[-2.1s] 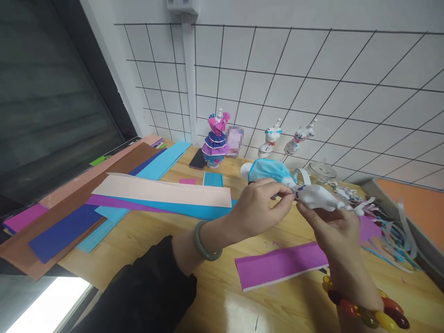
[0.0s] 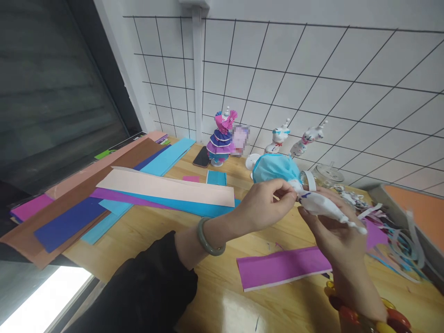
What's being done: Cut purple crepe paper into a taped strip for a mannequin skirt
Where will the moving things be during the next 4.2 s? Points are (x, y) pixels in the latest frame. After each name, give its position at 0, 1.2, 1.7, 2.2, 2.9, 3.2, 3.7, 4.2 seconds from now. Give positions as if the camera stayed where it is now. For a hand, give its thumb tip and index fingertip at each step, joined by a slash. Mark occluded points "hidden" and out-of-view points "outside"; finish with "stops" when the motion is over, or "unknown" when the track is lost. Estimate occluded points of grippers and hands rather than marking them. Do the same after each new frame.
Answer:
white mini mannequin with light blue skirt: (294, 184) (300, 184) (298, 186) (298, 186) (306, 197) (295, 226) (297, 227) (299, 225)
left hand: (297, 196)/(298, 201) (309, 195)/(298, 204) (302, 195)/(297, 203) (302, 196)/(297, 204) (308, 201)/(303, 198) (317, 219)/(309, 202) (316, 217)/(303, 203) (309, 208)/(307, 201)
right hand: (301, 211)/(311, 196) (308, 213)/(314, 199) (307, 216)/(312, 201) (307, 216)/(313, 201) (307, 212)/(311, 205) (313, 219)/(311, 223) (318, 223)/(309, 221) (323, 220)/(314, 223)

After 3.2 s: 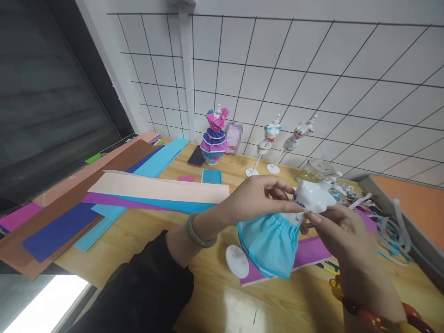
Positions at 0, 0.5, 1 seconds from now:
left hand: (306, 212)/(300, 196) (305, 210)/(294, 197) (299, 202)/(297, 195)
right hand: (304, 212)/(302, 216) (308, 215)/(301, 215) (313, 212)/(305, 216)

